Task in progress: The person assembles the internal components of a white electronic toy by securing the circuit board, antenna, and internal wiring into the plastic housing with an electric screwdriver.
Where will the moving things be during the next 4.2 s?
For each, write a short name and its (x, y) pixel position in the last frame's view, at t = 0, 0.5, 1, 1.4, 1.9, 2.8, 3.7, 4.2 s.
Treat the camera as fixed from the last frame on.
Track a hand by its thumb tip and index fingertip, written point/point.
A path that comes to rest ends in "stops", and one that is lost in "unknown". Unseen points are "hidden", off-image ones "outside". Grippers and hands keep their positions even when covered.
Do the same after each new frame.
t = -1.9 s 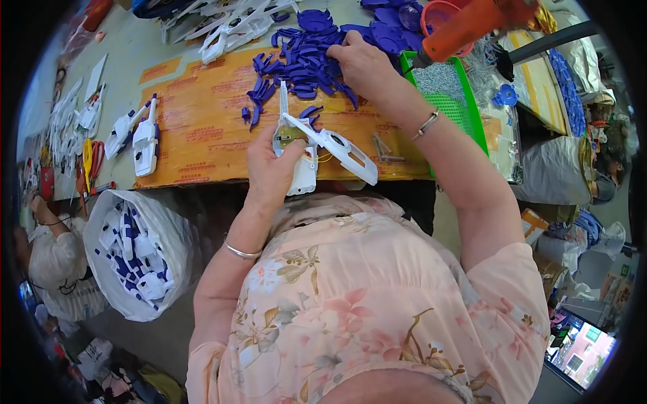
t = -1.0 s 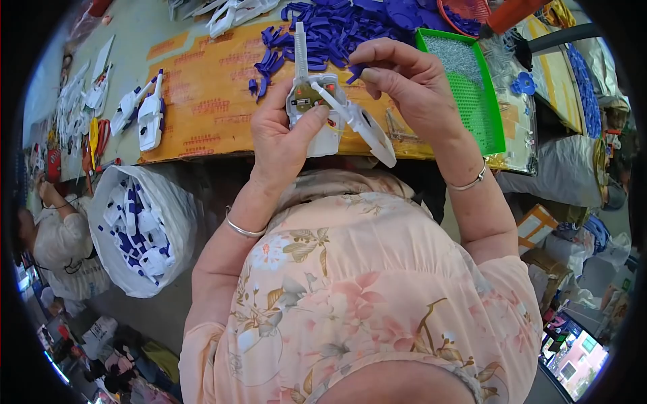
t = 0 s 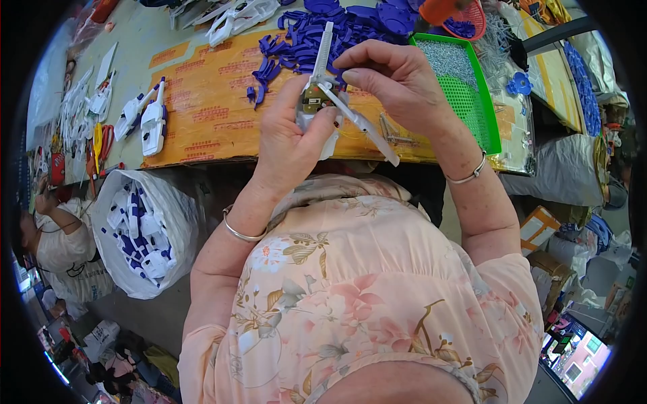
white toy housing half with circuit board: (317, 114) (317, 118) (305, 112) (306, 114) (316, 114) (317, 117) (329, 111) (363, 93)
white toy housing half with speaker: (369, 131) (369, 134) (357, 128) (370, 113) (356, 92) (328, 109) (345, 104) (380, 88)
left hand: (332, 110)/(332, 89) (331, 109)/(328, 86) (311, 95)/(309, 78) (309, 99)/(310, 78) (321, 101)/(315, 79) (312, 106)/(320, 89) (315, 105)/(329, 84) (264, 98)/(257, 87)
right hand: (349, 74)/(336, 68) (343, 73)/(332, 67) (360, 144)/(355, 91) (357, 129)/(349, 98) (352, 107)/(351, 71) (323, 148)/(341, 83) (334, 140)/(353, 81) (365, 115)/(383, 72)

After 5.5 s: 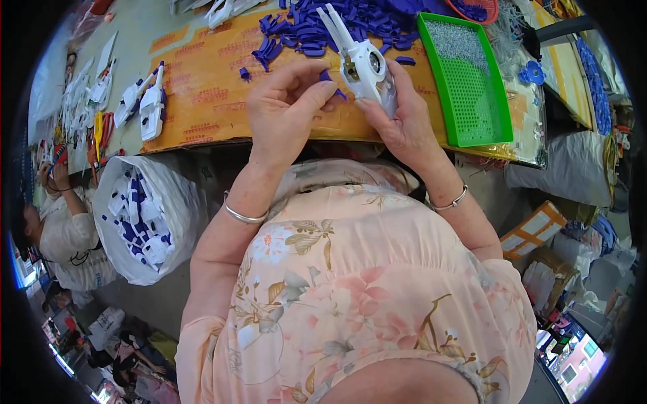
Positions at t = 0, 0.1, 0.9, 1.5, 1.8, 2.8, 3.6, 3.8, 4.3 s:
white toy housing half with circuit board: (356, 81) (351, 81) (352, 86) (356, 87) (356, 90) (342, 101) hidden hidden hidden
white toy housing half with speaker: (376, 75) (373, 76) (368, 78) (373, 81) (378, 84) (363, 90) (355, 97) stops
curved purple plastic button: (330, 82) (332, 80) (337, 81) (340, 80) (342, 85) (335, 101) (323, 104) stops
left hand: (330, 85)/(328, 68) (334, 82)/(332, 66) (345, 85)/(336, 76) (347, 89)/(334, 76) (349, 90)/(327, 67) (338, 110)/(347, 75) (344, 115)/(347, 68) (347, 110)/(349, 75) (346, 106)/(351, 79)
right hand: (362, 102)/(381, 61) (359, 103)/(379, 61) (354, 111)/(380, 61) (356, 111)/(382, 62) (357, 118)/(384, 63) (360, 120)/(373, 72) (357, 126)/(374, 70) stops

